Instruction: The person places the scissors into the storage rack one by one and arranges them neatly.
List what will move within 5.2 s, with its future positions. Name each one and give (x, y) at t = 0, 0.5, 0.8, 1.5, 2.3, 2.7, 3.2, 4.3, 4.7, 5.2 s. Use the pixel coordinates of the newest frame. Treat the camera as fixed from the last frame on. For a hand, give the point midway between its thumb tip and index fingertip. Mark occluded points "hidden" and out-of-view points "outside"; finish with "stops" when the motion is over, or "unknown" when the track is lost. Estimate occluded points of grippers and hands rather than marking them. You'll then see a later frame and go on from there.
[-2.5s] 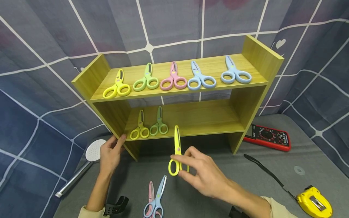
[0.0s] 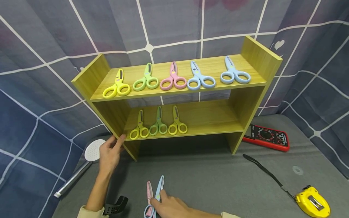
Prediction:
light blue scissors: (157, 198) (165, 200) (178, 188) (200, 151) (196, 126) (196, 122) stops
pink scissors: (150, 199) (150, 199) (150, 199) (150, 199) (150, 199) (150, 199) (150, 199) (153, 205) (165, 186) (213, 147)
right hand: (150, 216) outside (172, 203) (198, 164) (200, 135) (199, 131) (162, 186) outside (159, 201) (209, 158)

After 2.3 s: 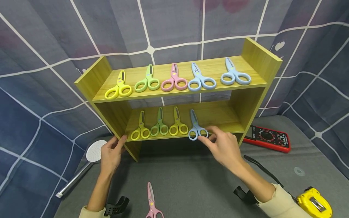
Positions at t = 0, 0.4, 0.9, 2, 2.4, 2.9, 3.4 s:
pink scissors: (152, 204) (152, 204) (152, 204) (154, 205) (166, 186) (214, 148) (220, 139)
right hand: (201, 135) (200, 132) (163, 187) outside (160, 201) (210, 159) (223, 148)

